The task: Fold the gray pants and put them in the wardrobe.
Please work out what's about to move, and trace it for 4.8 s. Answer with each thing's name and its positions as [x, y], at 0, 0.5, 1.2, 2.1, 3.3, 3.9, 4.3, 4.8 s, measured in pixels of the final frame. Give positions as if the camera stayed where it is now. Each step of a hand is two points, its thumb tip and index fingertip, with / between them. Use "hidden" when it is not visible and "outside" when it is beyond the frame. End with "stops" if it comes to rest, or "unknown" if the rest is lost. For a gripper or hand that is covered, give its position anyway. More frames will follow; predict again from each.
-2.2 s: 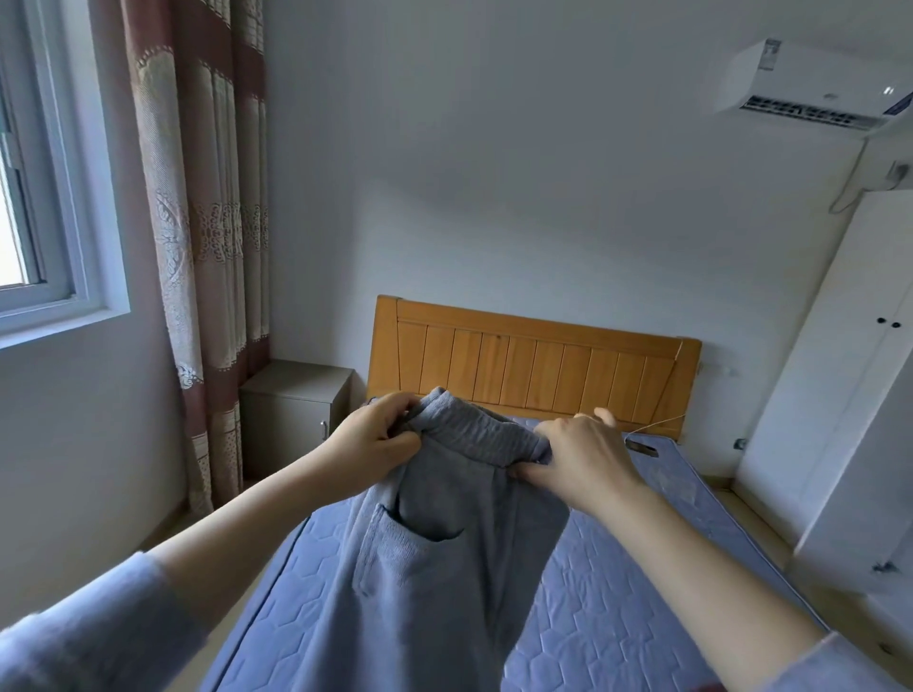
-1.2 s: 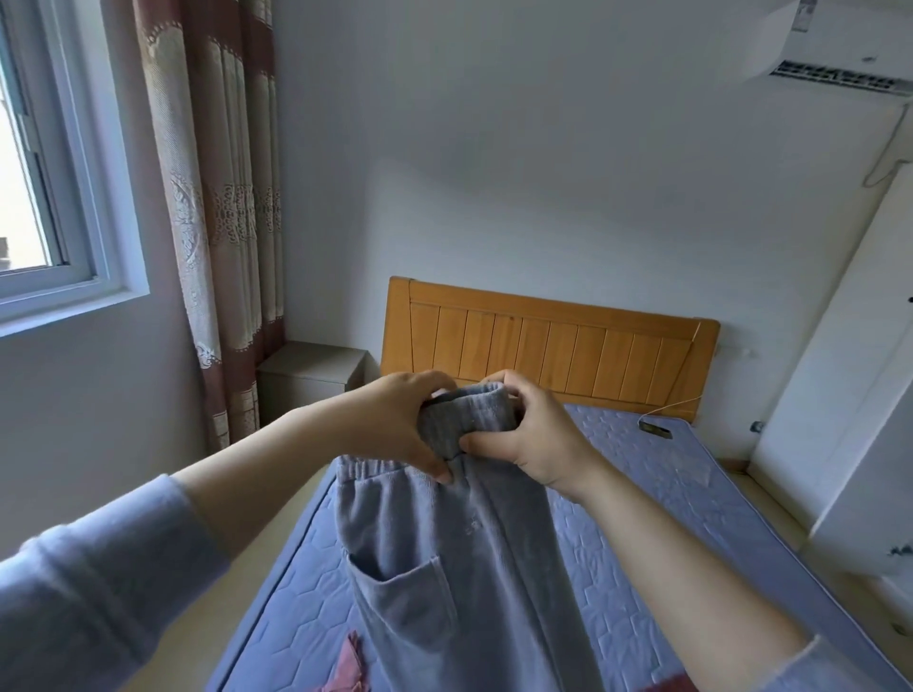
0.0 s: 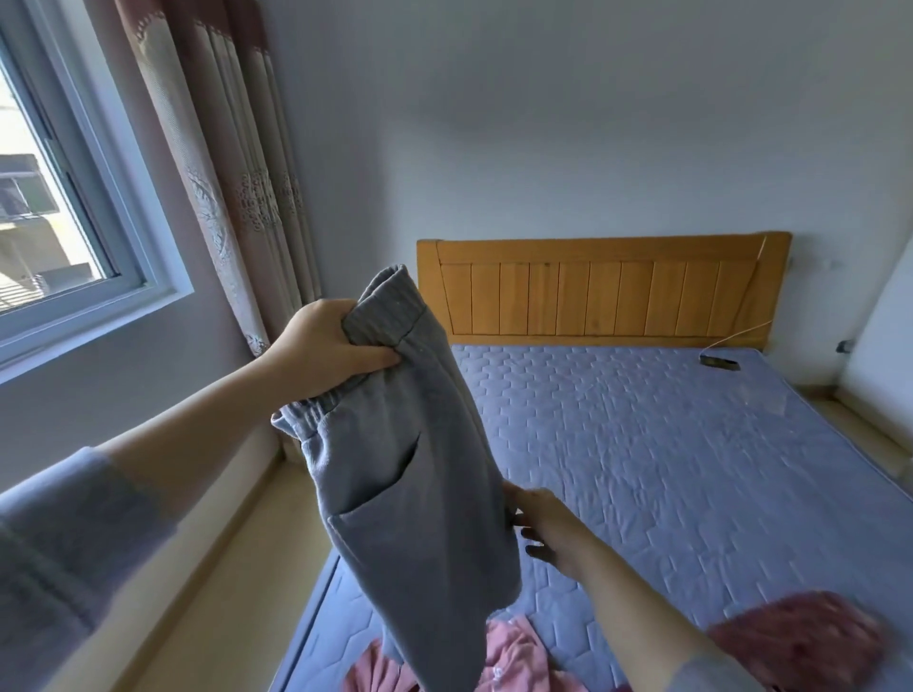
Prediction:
gray pants: [414, 478] [394, 495] [480, 580] outside outside outside outside outside
left hand: [396, 356]/[373, 349] [397, 388]/[379, 376] [401, 513]/[380, 485] outside outside outside outside outside
right hand: [496, 476]/[499, 507] [488, 493]/[470, 512] [609, 568]/[606, 554] outside outside outside outside outside

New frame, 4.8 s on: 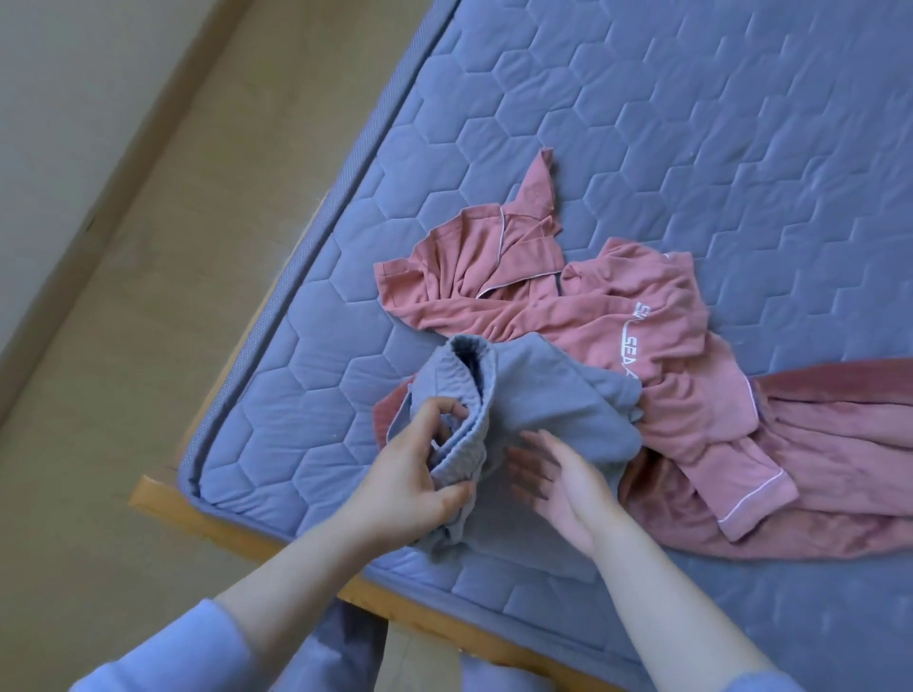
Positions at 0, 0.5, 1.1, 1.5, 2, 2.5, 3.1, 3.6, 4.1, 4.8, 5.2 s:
gray pants: [506, 442] [539, 449] [530, 457] [530, 456] [535, 465] [586, 470] hidden hidden hidden hidden hidden
left hand: [464, 485]/[469, 421] [559, 496]/[561, 472] [467, 428]/[441, 430] [481, 411]/[462, 405] [514, 452]/[498, 439] [648, 460]/[637, 448] unknown
right hand: [537, 433]/[516, 435] [586, 444]/[568, 450] [577, 478]/[583, 493] [589, 445]/[614, 457] [587, 451]/[603, 454] [626, 448]/[595, 441] outside unknown

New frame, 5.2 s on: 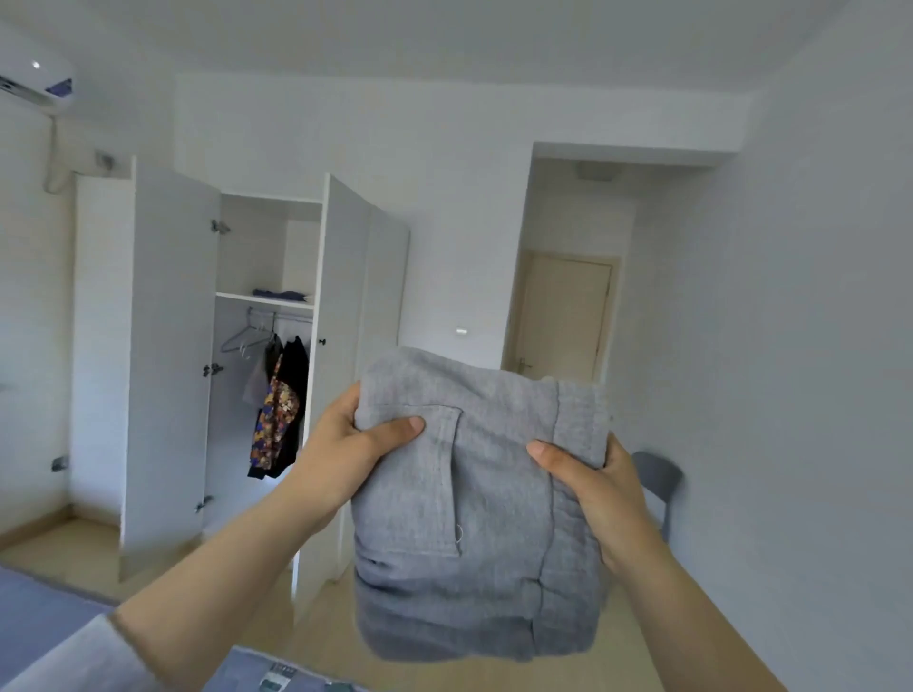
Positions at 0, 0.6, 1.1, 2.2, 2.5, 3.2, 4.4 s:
gray pants: [478, 511] [555, 425] [523, 390] [465, 359] [432, 353] [349, 344] [205, 302]
left hand: [420, 420]/[411, 388] [530, 367]/[523, 346] [502, 346]/[495, 329] [448, 337]/[444, 327] [414, 331]/[407, 321] [333, 323]/[326, 315] [185, 277]/[176, 266]
right hand: [533, 448]/[552, 415] [603, 395]/[600, 383] [554, 361]/[554, 353] [477, 343]/[478, 335] [443, 335]/[442, 327] [352, 325]/[351, 316] [215, 280]/[213, 273]

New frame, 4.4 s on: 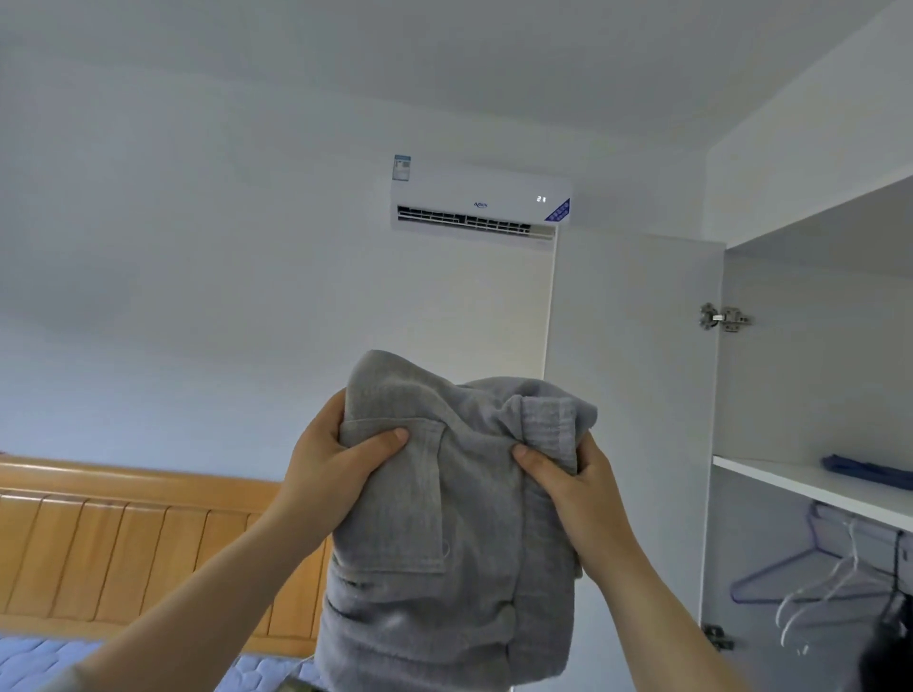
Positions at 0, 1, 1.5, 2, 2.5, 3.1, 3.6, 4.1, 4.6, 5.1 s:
gray pants: [456, 528] [694, 495] [827, 479] outside outside outside outside [905, 442] outside outside
left hand: [404, 425]/[384, 390] [659, 432]/[652, 413] [782, 412]/[771, 383] [865, 429]/[865, 414] [892, 453]/[884, 409] [877, 416]/[878, 386] [890, 392]/[894, 380] [870, 383]/[885, 375] outside outside/[903, 448]
right hand: [514, 441]/[530, 412] [739, 450]/[757, 428] [857, 427]/[883, 406] outside outside outside outside outside outside outside

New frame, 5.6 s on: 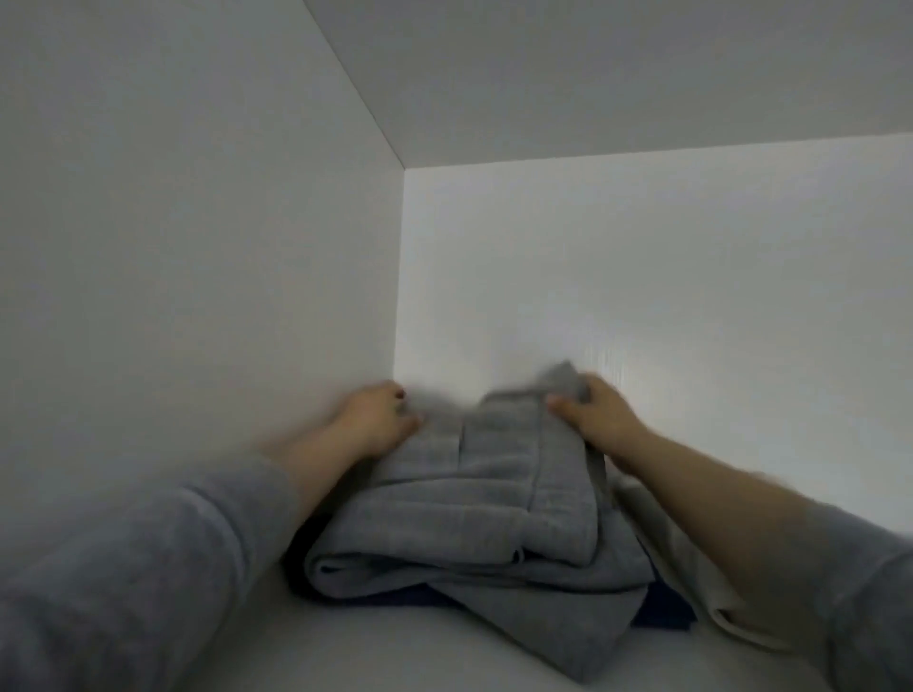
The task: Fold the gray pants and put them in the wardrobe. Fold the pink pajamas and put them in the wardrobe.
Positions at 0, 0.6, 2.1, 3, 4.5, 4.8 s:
gray pants: [478, 514] [484, 531] [507, 533] [507, 533] hidden hidden
left hand: [422, 416]/[402, 401] [479, 437]/[454, 439] [574, 602]/[541, 506] unknown
right hand: [544, 399]/[555, 390] [519, 460]/[524, 426] outside/[646, 575] unknown

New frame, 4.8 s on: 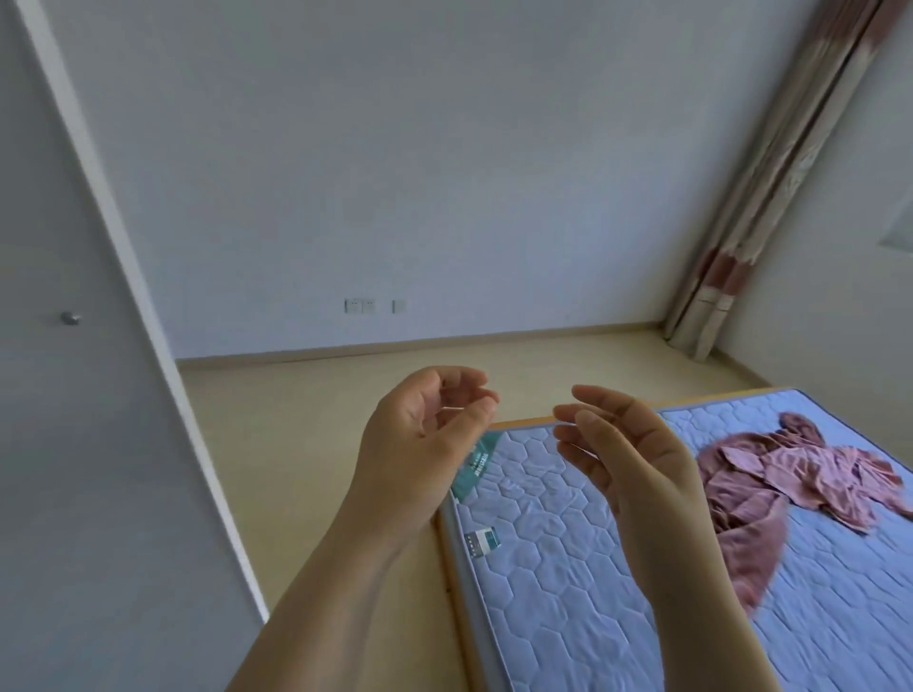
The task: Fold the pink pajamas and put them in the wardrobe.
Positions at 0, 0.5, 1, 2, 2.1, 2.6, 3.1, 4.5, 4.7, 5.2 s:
left hand: [491, 403]/[489, 381] [596, 295]/[593, 287] [515, 226]/[517, 217] [471, 178]/[474, 172] [466, 175]/[469, 170] [467, 164]/[470, 160] [529, 168]/[532, 165] [702, 215]/[706, 211] [727, 226]/[732, 222] [789, 245]/[793, 243]
right hand: [584, 417]/[576, 394] [648, 310]/[641, 294] [554, 239]/[550, 227] [494, 185]/[491, 176] [488, 183]/[486, 176] [485, 171]/[486, 165] [542, 173]/[544, 168] [714, 222]/[718, 219] [738, 232]/[741, 228] [787, 252]/[792, 250]

